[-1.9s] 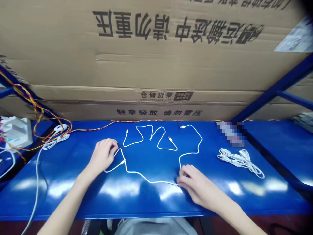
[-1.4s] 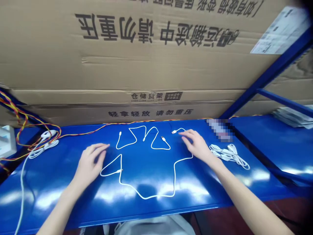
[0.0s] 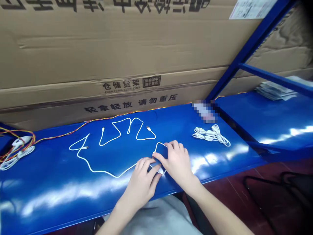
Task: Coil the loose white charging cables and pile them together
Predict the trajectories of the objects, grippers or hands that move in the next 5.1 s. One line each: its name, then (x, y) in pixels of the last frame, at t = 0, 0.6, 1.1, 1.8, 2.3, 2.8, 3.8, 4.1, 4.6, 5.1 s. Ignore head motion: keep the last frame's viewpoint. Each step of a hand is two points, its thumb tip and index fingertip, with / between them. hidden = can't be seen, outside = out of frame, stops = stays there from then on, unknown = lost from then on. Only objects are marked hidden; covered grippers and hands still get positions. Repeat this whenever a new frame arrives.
white charging cable: (122, 174) (142, 167) (133, 163) (137, 168) (146, 171) (143, 175) (141, 184) (145, 178) (143, 175) (131, 180)
left hand: (159, 174)/(163, 168) (145, 166)/(149, 162) (150, 173)/(154, 171) (153, 181)/(153, 172) (148, 174)/(151, 171) (143, 176)/(144, 173) (128, 175)/(130, 167) (138, 180)/(143, 164) (134, 184)/(140, 175) (125, 183)/(131, 177)
right hand: (155, 154)/(164, 146) (163, 163)/(155, 163) (161, 171)/(151, 174) (150, 160)/(148, 165) (154, 170)/(151, 170) (154, 177)/(149, 170) (156, 173)/(146, 178) (155, 173)/(144, 180) (145, 180)/(141, 184) (135, 178)/(130, 172)

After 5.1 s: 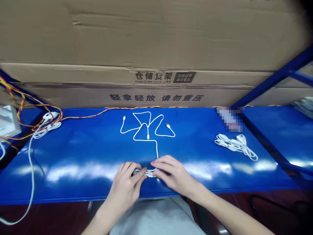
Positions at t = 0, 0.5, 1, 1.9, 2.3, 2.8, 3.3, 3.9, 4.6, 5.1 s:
white charging cable: (151, 172) (149, 170) (147, 163) (147, 150) (148, 155) (147, 154) (153, 148) (151, 148) (152, 153) (149, 154)
left hand: (143, 173)/(149, 169) (145, 170)/(151, 168) (147, 162)/(150, 161) (153, 158)/(154, 156) (149, 150)/(149, 149) (146, 152)/(148, 149) (145, 150)/(148, 149) (148, 149)/(150, 149) (148, 156)/(151, 145) (144, 157)/(143, 151)
right hand: (156, 170)/(151, 164) (151, 152)/(147, 150) (152, 165)/(147, 160) (148, 147)/(147, 149) (149, 150)/(147, 151) (148, 150)/(146, 147) (178, 163)/(178, 166) (153, 170)/(148, 172) (156, 159)/(151, 156) (159, 156)/(151, 156)

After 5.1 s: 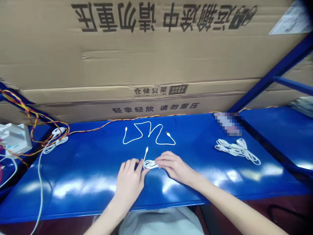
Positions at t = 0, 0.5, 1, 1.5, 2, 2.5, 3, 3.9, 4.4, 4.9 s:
white charging cable: (151, 164) (152, 167) (158, 167) (154, 161) (155, 162) (154, 167) (155, 169) (154, 171) (155, 171) (165, 168)
black twist tie: hidden hidden (173, 122) (174, 134) (166, 147) (157, 161) hidden hidden hidden hidden
left hand: (146, 167)/(145, 160) (157, 169)/(158, 166) (156, 169)/(158, 168) (156, 164)/(157, 163) (155, 164)/(158, 163) (153, 170)/(160, 167) (155, 171)/(158, 173) (186, 173)/(191, 178) (176, 168)/(182, 164) unknown
right hand: (160, 165)/(153, 165) (160, 167)/(154, 169) (177, 124)/(172, 123) (178, 133)/(175, 135) (163, 172)/(158, 175) (159, 169)/(158, 171) (158, 162)/(154, 156) (158, 172)/(155, 168) (158, 173)/(156, 169) (159, 172)/(158, 169)

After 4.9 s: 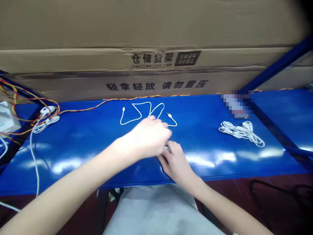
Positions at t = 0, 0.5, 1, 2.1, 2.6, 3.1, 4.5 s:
white charging cable: (165, 149) (155, 151) (157, 150) (172, 144) (214, 130) stops
white charging cable: (149, 112) (149, 112) (149, 112) (149, 112) (149, 112) (149, 112) (152, 122)
right hand: (158, 152)/(157, 149) (158, 153)/(156, 147) (160, 151)/(157, 149) (180, 144)/(175, 142) (220, 131)/(216, 129) (184, 129)/(179, 124) (162, 147)/(163, 141)

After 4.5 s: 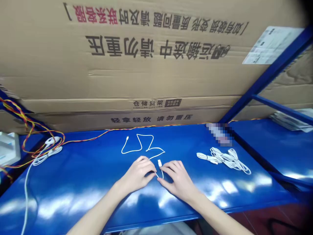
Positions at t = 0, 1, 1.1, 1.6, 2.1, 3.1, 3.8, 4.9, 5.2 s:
white charging cable: (149, 151) (150, 163) (151, 164) (149, 168) (149, 174) (150, 170) (151, 172) (156, 172) (155, 170)
left hand: (156, 173)/(158, 172) (157, 179)/(160, 175) (158, 178)/(159, 175) (149, 174)/(148, 166) (150, 194)/(141, 175) (149, 178)/(150, 164) (152, 180)/(154, 169) (153, 175)/(157, 171) (153, 171)/(156, 173)
right hand: (159, 178)/(159, 171) (163, 175)/(162, 165) (163, 175)/(160, 168) (164, 175)/(157, 169) (162, 177)/(158, 172) (162, 179)/(155, 177) (163, 178)/(155, 176) (159, 172)/(158, 169) (158, 171)/(156, 168)

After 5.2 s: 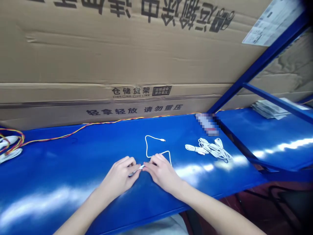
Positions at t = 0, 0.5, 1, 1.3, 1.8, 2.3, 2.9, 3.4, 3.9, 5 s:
white charging cable: (143, 166) (136, 162) (125, 162) (123, 162) (129, 162) (127, 161) (130, 162) (130, 161) (133, 161) (142, 169)
left hand: (139, 169)/(143, 170) (120, 158)/(123, 157) (114, 153)/(117, 153) (116, 151)/(118, 150) (127, 156)/(130, 155) (126, 165)/(129, 159) (125, 162)/(129, 160) (129, 163)/(132, 158) (130, 161)/(133, 160) (144, 184)/(142, 170)
right hand: (144, 168)/(143, 165) (167, 149)/(160, 145) (136, 168)/(135, 167) (134, 180)/(130, 172) (132, 161)/(129, 156) (137, 160)/(130, 158) (137, 163)/(130, 159) (138, 161)/(135, 159) (138, 169)/(136, 166) (144, 143)/(144, 145)

